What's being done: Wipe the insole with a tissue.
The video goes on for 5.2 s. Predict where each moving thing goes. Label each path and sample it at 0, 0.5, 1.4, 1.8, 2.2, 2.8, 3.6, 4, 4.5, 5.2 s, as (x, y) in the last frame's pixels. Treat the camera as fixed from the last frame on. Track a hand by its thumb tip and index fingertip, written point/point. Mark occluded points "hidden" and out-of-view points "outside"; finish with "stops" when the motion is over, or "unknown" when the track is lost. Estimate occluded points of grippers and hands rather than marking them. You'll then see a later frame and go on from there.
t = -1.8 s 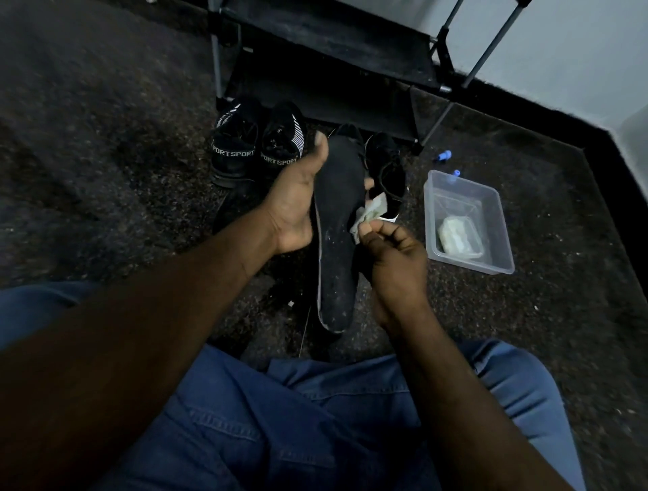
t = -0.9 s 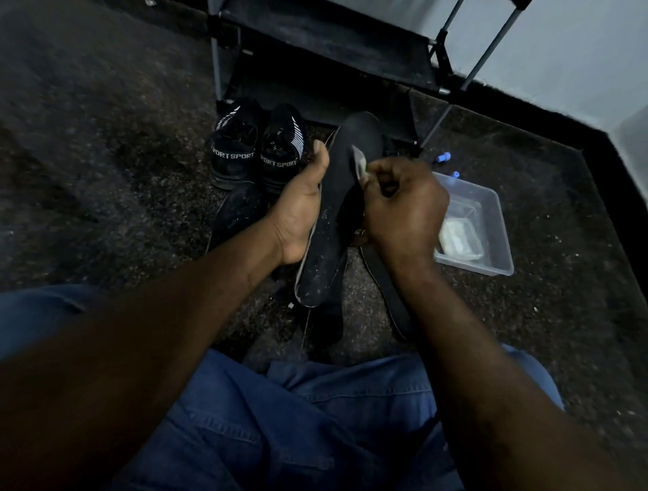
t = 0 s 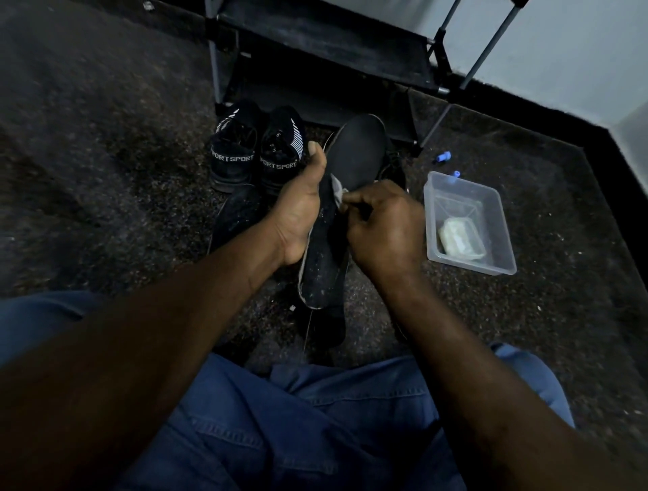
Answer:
black insole: (333, 213) (332, 215) (341, 214) (342, 214) (342, 216) (335, 206) (343, 176) (354, 147) (338, 169) (323, 160)
crumpled white tissue: (338, 191) (330, 193) (351, 157) (374, 133) (372, 130) (387, 189) (369, 204) (340, 166) (316, 220) (310, 221)
left hand: (321, 139)/(354, 179) (320, 145)/(354, 174) (331, 148)/(364, 173) (337, 151)/(375, 181) (339, 152)/(374, 184) (314, 145)/(367, 179) (321, 147)/(371, 187) (327, 150)/(368, 177) (307, 139)/(360, 172) (290, 137)/(349, 162)
right hand: (356, 210)/(344, 199) (351, 210)/(339, 202) (364, 174)/(357, 167) (388, 149)/(376, 141) (394, 147)/(381, 135) (388, 205)/(389, 199) (368, 219)/(366, 218) (349, 170)/(345, 156) (322, 249)/(314, 221) (316, 266)/(304, 224)

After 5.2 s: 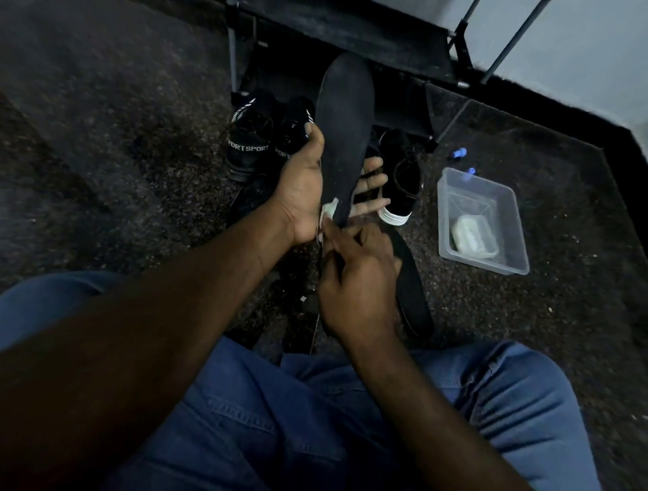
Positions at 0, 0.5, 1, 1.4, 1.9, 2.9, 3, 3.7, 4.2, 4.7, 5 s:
black insole: (342, 152) (347, 145) (323, 154) (344, 152) (345, 149) (356, 176) (360, 181) (360, 183) (357, 168) (359, 178) (352, 173)
crumpled white tissue: (328, 213) (333, 157) (320, 222) (329, 170) (342, 163) (373, 158) (386, 136) (389, 144) (358, 185) (342, 199) (375, 195)
left hand: (311, 127)/(369, 155) (318, 130)/(374, 174) (292, 124)/(354, 146) (312, 132)/(365, 166) (332, 140)/(357, 165) (347, 153)/(362, 166) (352, 157)/(365, 165) (356, 160)/(368, 168) (348, 162)/(359, 157) (349, 166)/(360, 168) (344, 157)/(359, 161)
right hand: (332, 257)/(322, 215) (338, 189)/(323, 159) (329, 268)/(318, 225) (342, 197)/(323, 170) (349, 193)/(340, 166) (384, 164)/(383, 161) (397, 137)/(397, 135) (399, 147)/(397, 144) (373, 196)/(364, 183) (355, 218)/(344, 205) (385, 205)/(381, 193)

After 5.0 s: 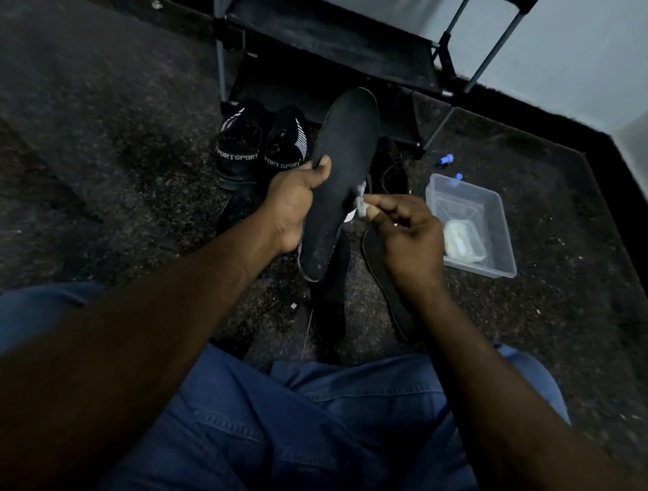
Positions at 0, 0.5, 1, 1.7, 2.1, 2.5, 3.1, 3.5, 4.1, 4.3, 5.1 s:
black insole: (338, 180) (353, 171) (354, 166) (361, 178) (361, 178) (355, 185) (359, 190) (355, 192) (355, 194) (358, 181) (346, 153)
crumpled white tissue: (360, 201) (358, 205) (394, 167) (380, 148) (392, 155) (362, 184) (385, 173) (334, 222) (362, 204) (346, 210) (329, 233)
left hand: (330, 165)/(345, 169) (345, 166)/(373, 192) (352, 172)/(368, 180) (359, 170)/(376, 195) (353, 166)/(374, 195) (346, 157)/(376, 196) (338, 155)/(379, 202) (330, 156)/(372, 195) (354, 180)/(371, 202) (339, 169)/(369, 195) (332, 152)/(369, 175)
right hand: (370, 211)/(366, 200) (362, 216)/(356, 205) (400, 179)/(418, 157) (390, 152)/(385, 141) (405, 162)/(392, 151) (374, 188)/(365, 178) (391, 153)/(390, 148) (346, 221)/(341, 217) (371, 206)/(366, 200) (360, 216)/(350, 209) (340, 226)/(340, 218)

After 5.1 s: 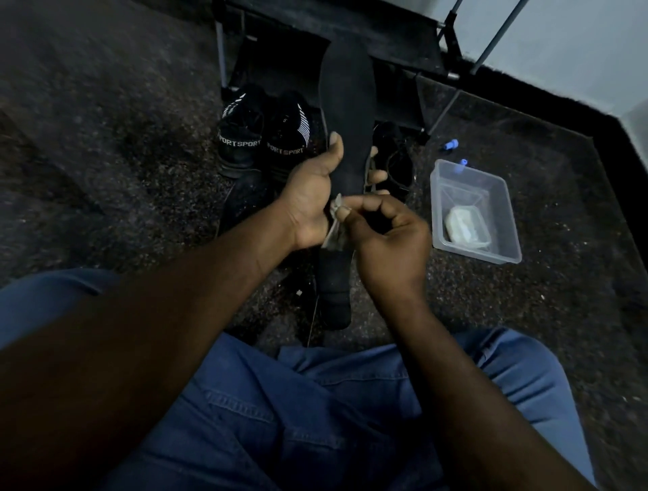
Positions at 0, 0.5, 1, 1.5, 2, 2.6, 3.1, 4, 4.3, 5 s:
black insole: (351, 137) (351, 121) (347, 134) (358, 134) (361, 128) (351, 126) (334, 124) (351, 118) (338, 129) (361, 108)
crumpled white tissue: (335, 218) (351, 168) (342, 214) (343, 210) (353, 179) (353, 189) (327, 211) (352, 184) (327, 211) (351, 133)
left hand: (337, 136)/(375, 159) (326, 130)/(371, 157) (324, 136)/(363, 160) (328, 142)/(368, 163) (332, 142)/(374, 165) (327, 143)/(368, 157) (311, 139)/(353, 150) (328, 142)/(353, 150) (315, 138)/(350, 144) (334, 139)/(348, 144)
right hand: (346, 211)/(346, 203) (360, 178)/(352, 153) (355, 221)/(343, 203) (359, 221)/(344, 202) (364, 184)/(356, 171) (367, 193)/(360, 183) (336, 221)/(328, 205) (367, 192)/(357, 179) (342, 227)/(332, 207) (361, 131)/(356, 124)

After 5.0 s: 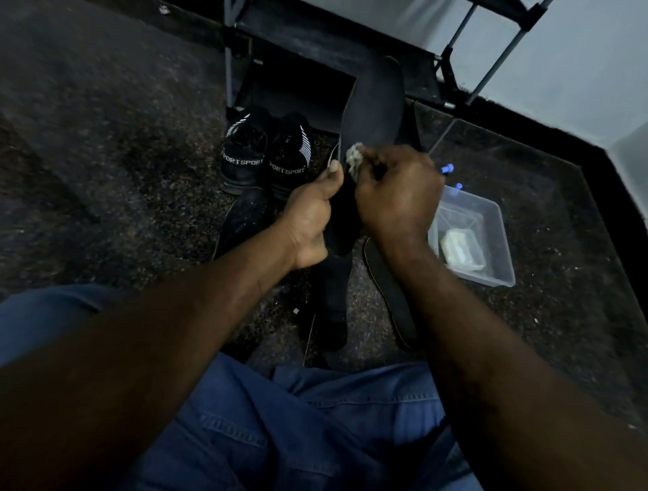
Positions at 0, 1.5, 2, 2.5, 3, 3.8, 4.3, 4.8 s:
black insole: (364, 137) (327, 201) (301, 269) (300, 279) (284, 321) stops
crumpled white tissue: (354, 159) (357, 272) (348, 303) (333, 301) (328, 304) (311, 307) (306, 298) (256, 272)
dusty black insole: (243, 221) (243, 221) (243, 221) (243, 221) (244, 232) (296, 231) (281, 230) (242, 205)
left hand: (338, 164)/(350, 168) (314, 207)/(325, 205) (287, 273)/(284, 267) (296, 265)/(282, 273) (251, 253)/(224, 228) (331, 258)/(283, 235) (309, 256)/(274, 238) (223, 136)/(249, 165)
right hand: (364, 158)/(360, 150) (363, 281)/(358, 269) (350, 307)/(349, 297) (338, 305)/(335, 296) (331, 306)/(330, 297) (314, 309)/(314, 299) (310, 298)/(309, 290) (271, 271)/(265, 263)

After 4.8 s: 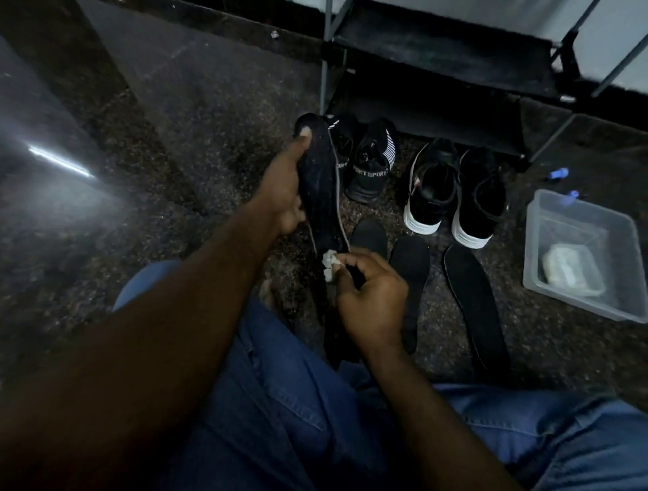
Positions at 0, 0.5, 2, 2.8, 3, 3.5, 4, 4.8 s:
crumpled white tissue: (330, 264) (348, 270) (366, 112) (358, 146) (354, 131) (339, 155) (341, 157) (364, 124)
dusty black insole: (323, 202) (335, 195) (360, 214) (361, 206) (360, 216) (356, 222) stops
left hand: (312, 139)/(332, 165) (298, 102)/(353, 122) (342, 109)/(381, 120) (334, 111)/(372, 116) (342, 113)/(382, 121) (342, 118)/(380, 122) (339, 116)/(375, 119) (347, 117)/(390, 134)
right hand: (343, 265)/(339, 257) (356, 276)/(348, 266) (367, 111)/(375, 111) (360, 136)/(367, 137) (354, 125)/(356, 122) (345, 163)/(343, 160) (346, 161)/(346, 161) (367, 118)/(370, 118)

